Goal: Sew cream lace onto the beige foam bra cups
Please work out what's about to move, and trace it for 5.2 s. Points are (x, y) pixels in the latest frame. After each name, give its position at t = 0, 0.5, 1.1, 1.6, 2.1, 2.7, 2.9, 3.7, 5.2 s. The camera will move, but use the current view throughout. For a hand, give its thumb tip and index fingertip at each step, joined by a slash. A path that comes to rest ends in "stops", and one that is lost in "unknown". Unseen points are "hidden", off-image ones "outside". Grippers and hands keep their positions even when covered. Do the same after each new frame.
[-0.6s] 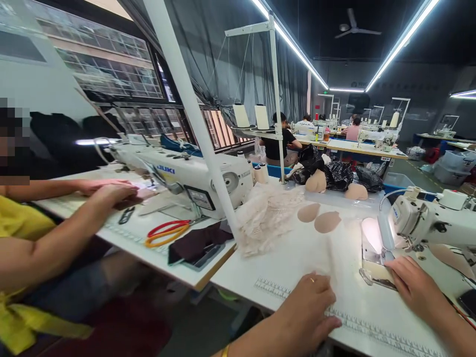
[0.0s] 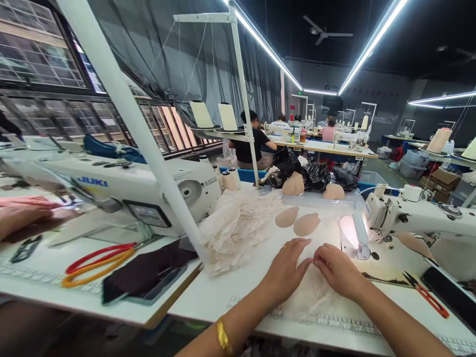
beige foam bra cup: (306, 224) (311, 245) (320, 281) (329, 245) (349, 253) (349, 254) (349, 254) (350, 249) (350, 241)
cream lace piece: (312, 290) (318, 278) (337, 293) (332, 249) (331, 238) (325, 243) (325, 243) (328, 235) (332, 230)
right hand: (320, 261)/(319, 266) (327, 249)/(332, 261) (330, 252)/(333, 266) (355, 257)/(346, 254) (359, 264)/(354, 272) (363, 265)/(362, 276) (363, 265)/(363, 276) (365, 264)/(358, 264) (368, 261)/(360, 260)

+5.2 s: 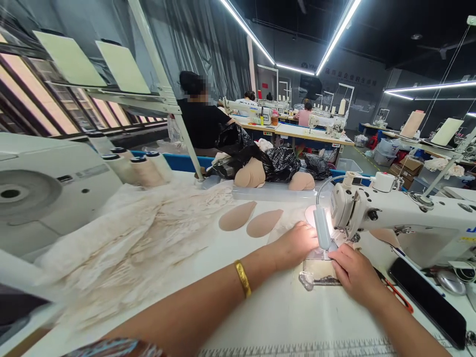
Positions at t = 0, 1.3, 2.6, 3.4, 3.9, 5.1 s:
beige foam bra cup: (316, 243) (311, 302) (322, 276) (328, 274) (328, 266) (323, 251)
cream lace piece: (297, 230) (292, 299) (319, 313) (326, 306) (324, 293) (323, 272)
right hand: (337, 262)/(328, 262) (323, 306)/(333, 267) (338, 267)/(326, 278) (343, 263)/(326, 263) (345, 263)/(328, 262) (349, 252)/(341, 253)

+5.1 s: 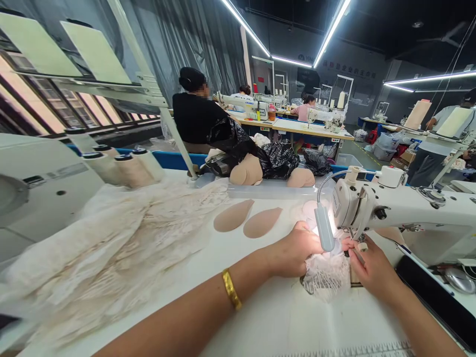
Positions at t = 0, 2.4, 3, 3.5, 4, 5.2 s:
beige foam bra cup: (326, 250) (324, 245) (325, 248) (324, 249) (323, 250) (316, 223)
cream lace piece: (326, 272) (326, 253) (326, 256) (324, 256) (325, 256) (316, 226)
right hand: (353, 250)/(344, 251) (345, 256)/(337, 251) (348, 250)/(344, 250) (348, 252)/(343, 249) (346, 260)/(341, 259) (341, 260)/(334, 257)

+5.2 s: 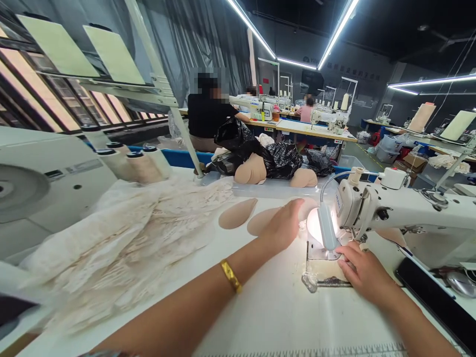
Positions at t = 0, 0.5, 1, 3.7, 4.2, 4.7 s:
lace-covered beige bra cup: (306, 209) (303, 224) (300, 239) hidden hidden hidden
right hand: (342, 261)/(335, 258) (341, 261)/(333, 257) (342, 260)/(334, 257) (389, 278)/(386, 275) (377, 285)/(372, 278) (369, 288)/(364, 284)

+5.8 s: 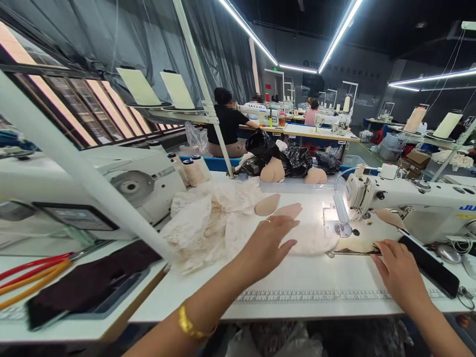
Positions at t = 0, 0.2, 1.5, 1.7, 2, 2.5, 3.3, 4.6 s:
cream lace piece: (309, 238) (312, 237) (307, 273) (306, 270) (309, 283) (324, 232) (314, 235) (314, 226)
beige foam bra cup: (289, 211) (289, 211) (291, 210) (296, 209) (310, 261) (322, 230) (331, 240) (333, 236)
left hand: (291, 237)/(297, 222) (303, 231)/(305, 224) (298, 217)/(296, 214) (290, 207)/(292, 212) (303, 246)/(304, 253) (311, 233)/(312, 238) (320, 244)/(322, 252) (336, 241)/(334, 246)
right hand: (372, 256)/(370, 249) (347, 260)/(339, 256) (322, 233)/(324, 245) (323, 232)/(323, 243) (325, 234)/(323, 248) (340, 239)/(331, 240) (349, 248)/(337, 251) (347, 247)/(337, 250)

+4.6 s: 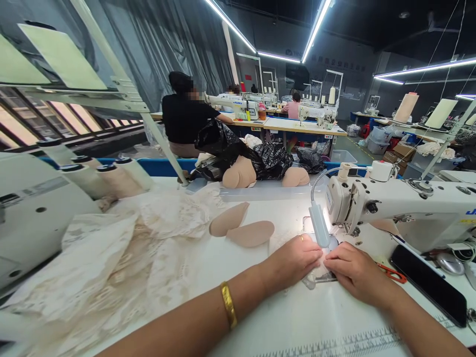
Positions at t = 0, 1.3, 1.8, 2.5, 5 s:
cream lace piece: (294, 243) (301, 235) (291, 275) (301, 309) (335, 303)
beige foam bra cup: (316, 258) (316, 240) (297, 279) (317, 312) (330, 272)
left hand: (321, 260)/(319, 265) (335, 246)/(339, 239) (337, 326)/(332, 305) (304, 312)/(312, 277) (312, 278)/(318, 295)
right hand: (335, 267)/(323, 273) (336, 259)/(327, 261) unknown

